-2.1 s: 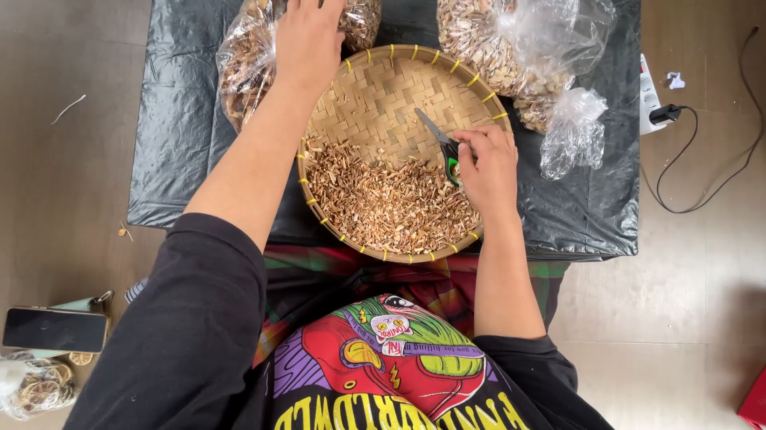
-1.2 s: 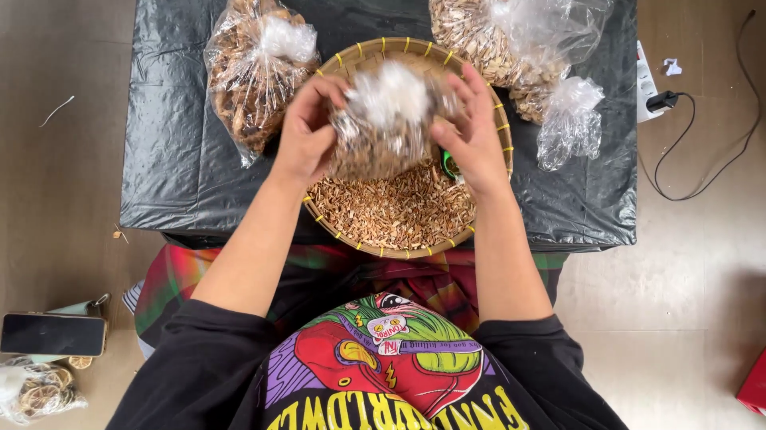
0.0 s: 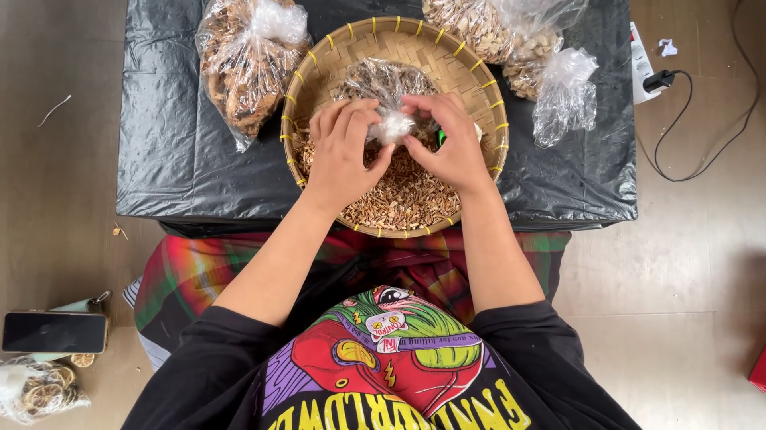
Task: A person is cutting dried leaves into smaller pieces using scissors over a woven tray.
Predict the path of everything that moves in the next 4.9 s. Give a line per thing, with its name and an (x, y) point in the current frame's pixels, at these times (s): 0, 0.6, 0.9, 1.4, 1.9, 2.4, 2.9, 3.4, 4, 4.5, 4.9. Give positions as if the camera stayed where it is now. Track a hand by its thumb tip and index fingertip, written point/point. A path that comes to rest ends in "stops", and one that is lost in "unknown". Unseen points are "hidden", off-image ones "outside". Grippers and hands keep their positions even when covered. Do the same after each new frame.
clear plastic bag of dark dried leaves: (385, 98) (384, 102) (382, 99) (386, 105) (388, 106) (391, 98) (384, 105) (387, 113) (386, 115) (387, 117) (393, 117)
left hand: (392, 144)/(379, 123) (391, 152)/(382, 150) (396, 154)/(375, 161) (363, 132)/(369, 113) (394, 161)/(384, 153) (417, 184)/(439, 157) (369, 151)/(327, 158) (358, 232)/(340, 228) (359, 186)/(351, 145) (315, 208)/(326, 144) (369, 193)/(355, 160)
right hand: (399, 140)/(400, 103) (402, 135)/(411, 136) (406, 123)/(424, 139) (440, 128)/(447, 92) (460, 132)/(447, 88) (429, 143)/(430, 108) (426, 112)/(418, 108) (454, 98)/(441, 91) (427, 119)/(423, 110) (441, 121)/(440, 121) (436, 151)/(415, 130)

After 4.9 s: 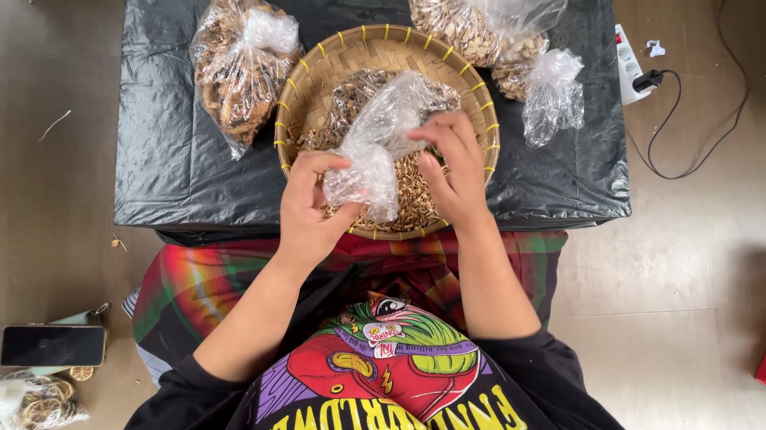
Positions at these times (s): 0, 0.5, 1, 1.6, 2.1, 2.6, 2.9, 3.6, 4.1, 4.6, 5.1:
clear plastic bag of dark dried leaves: (383, 122) (388, 125) (395, 130) (400, 135) (388, 129) (389, 138) (393, 143) (393, 134) (398, 138) (395, 129) (403, 126)
left hand: (363, 197)/(347, 165) (359, 181)/(357, 152) (366, 157)/(368, 122) (347, 147)/(356, 124) (325, 139)/(324, 98) (346, 143)/(335, 113) (333, 132)/(324, 113) (342, 133)/(322, 103) (349, 131)/(357, 119) (329, 128)/(334, 109) (323, 130)/(339, 98)
right hand: (426, 153)/(406, 134) (449, 159)/(436, 164) (414, 189)/(469, 117) (476, 141)/(458, 130) (463, 173)/(473, 111) (435, 150)/(443, 120) (462, 120)/(460, 100) (436, 141)/(495, 62) (433, 149)/(457, 127) (474, 110)/(481, 90) (495, 101)/(484, 91)

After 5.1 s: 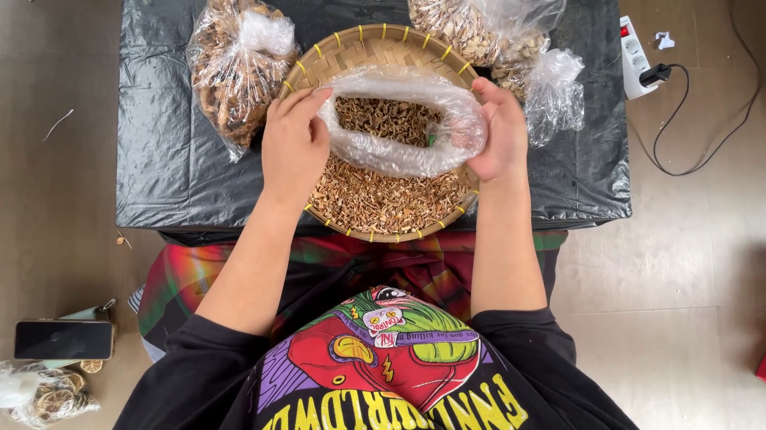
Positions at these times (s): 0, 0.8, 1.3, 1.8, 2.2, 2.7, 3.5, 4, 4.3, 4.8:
left hand: (313, 125)/(329, 93) (328, 161)/(323, 86) (357, 129)/(352, 102) (326, 134)/(336, 87) (343, 125)/(337, 87) (329, 135)/(326, 85) (332, 146)/(341, 99) (331, 147)/(335, 86) (332, 146)/(338, 81) (332, 141)/(345, 80)
right hand: (489, 93)/(477, 83) (488, 134)/(457, 104) (430, 129)/(466, 95) (453, 155)/(454, 85) (438, 131)/(453, 85) (467, 135)/(452, 78) (447, 125)/(453, 98) (452, 139)/(456, 83) (454, 140)/(462, 81) (449, 143)/(469, 86)

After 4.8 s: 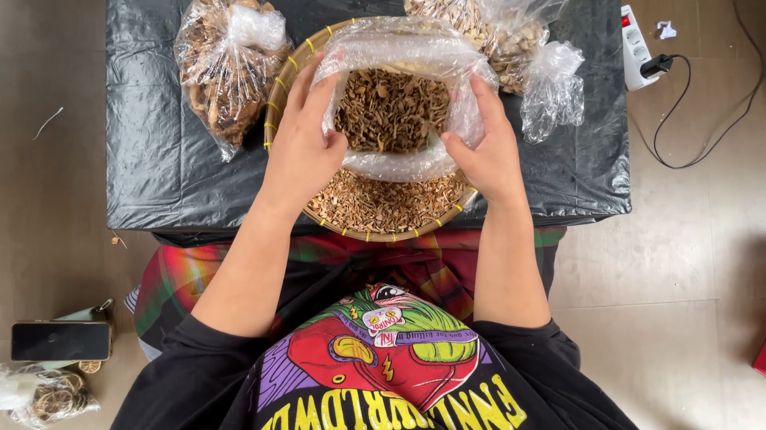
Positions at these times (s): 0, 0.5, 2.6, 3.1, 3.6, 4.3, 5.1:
clear plastic bag of dark dried leaves: (395, 104) (316, 103) (209, 97) (210, 106) (218, 108) (207, 106) (215, 105)
green and black scissors: hidden hidden (246, 113) (246, 113) (246, 113) (246, 113) (412, 116)
knotted plastic bag of large brown dried slices: (231, 69) (231, 69) hidden (342, 14) stops
left hand: (329, 137)/(342, 75) (261, 164)/(232, 102) (210, 161)/(164, 117) (223, 176)/(159, 135) (222, 169)/(171, 127) (192, 150)/(148, 111) (333, 163)/(344, 152)
right hand: (450, 139)/(471, 81) (393, 118)/(388, 42) unknown

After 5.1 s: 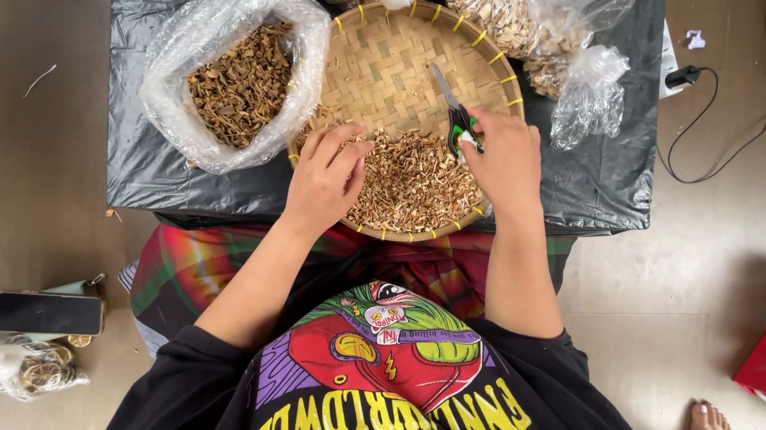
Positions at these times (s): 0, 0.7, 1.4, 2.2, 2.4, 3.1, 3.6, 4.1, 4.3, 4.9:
green and black scissors: (457, 113) (467, 125) (363, 116) (419, 127) (457, 116) (400, 115) (485, 125) (527, 154) (535, 159) (552, 173)
left hand: (360, 154)/(374, 144) (322, 163)/(333, 132) (296, 156)/(295, 115) (340, 168)/(329, 129) (350, 171)/(337, 132) (352, 177)/(358, 152) (349, 170)/(360, 154) (355, 168)/(365, 151) (360, 168)/(367, 151) (364, 168)/(366, 148)
right hand: (466, 146)/(468, 115) (471, 151)/(486, 106) (414, 112)/(384, 100) (464, 120)/(441, 112) (489, 123)/(473, 109) (430, 111)/(410, 104) (514, 135)/(497, 117) (553, 161)/(531, 143) (557, 170)/(535, 153) (568, 182)/(547, 164)

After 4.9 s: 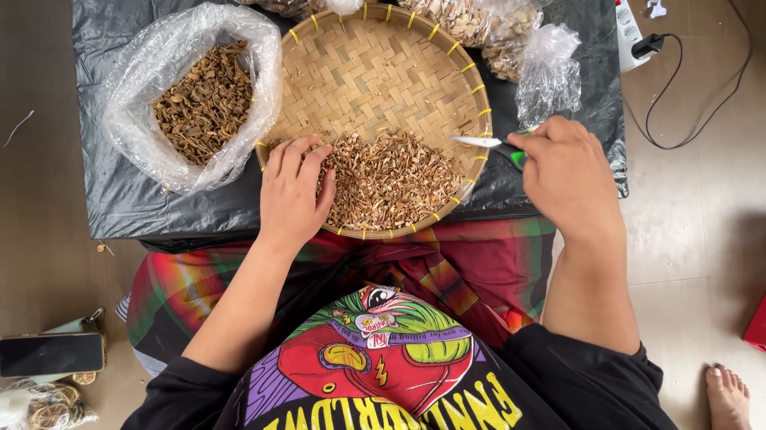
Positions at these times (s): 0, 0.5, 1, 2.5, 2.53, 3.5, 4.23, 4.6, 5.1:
green and black scissors: (504, 147) (466, 127) (460, 150) (348, 114) (346, 109) (336, 121) (366, 117) (413, 122) (421, 148)
left hand: (332, 168)/(331, 148) (333, 168)/(328, 141) (338, 171)/(331, 141) (287, 201)/(270, 157) (284, 204)/(266, 160) (274, 193)/(253, 150) (285, 192)/(266, 149) (292, 198)/(280, 150) (296, 198)/(286, 150)
right hand: (533, 156)/(511, 142) (497, 136)/(477, 125) (496, 148)/(472, 138) (376, 106)/(354, 106) (374, 102)/(353, 101) (368, 108)/(334, 111) (396, 108)/(367, 110) (445, 120)/(419, 117) (457, 146)/(426, 136)

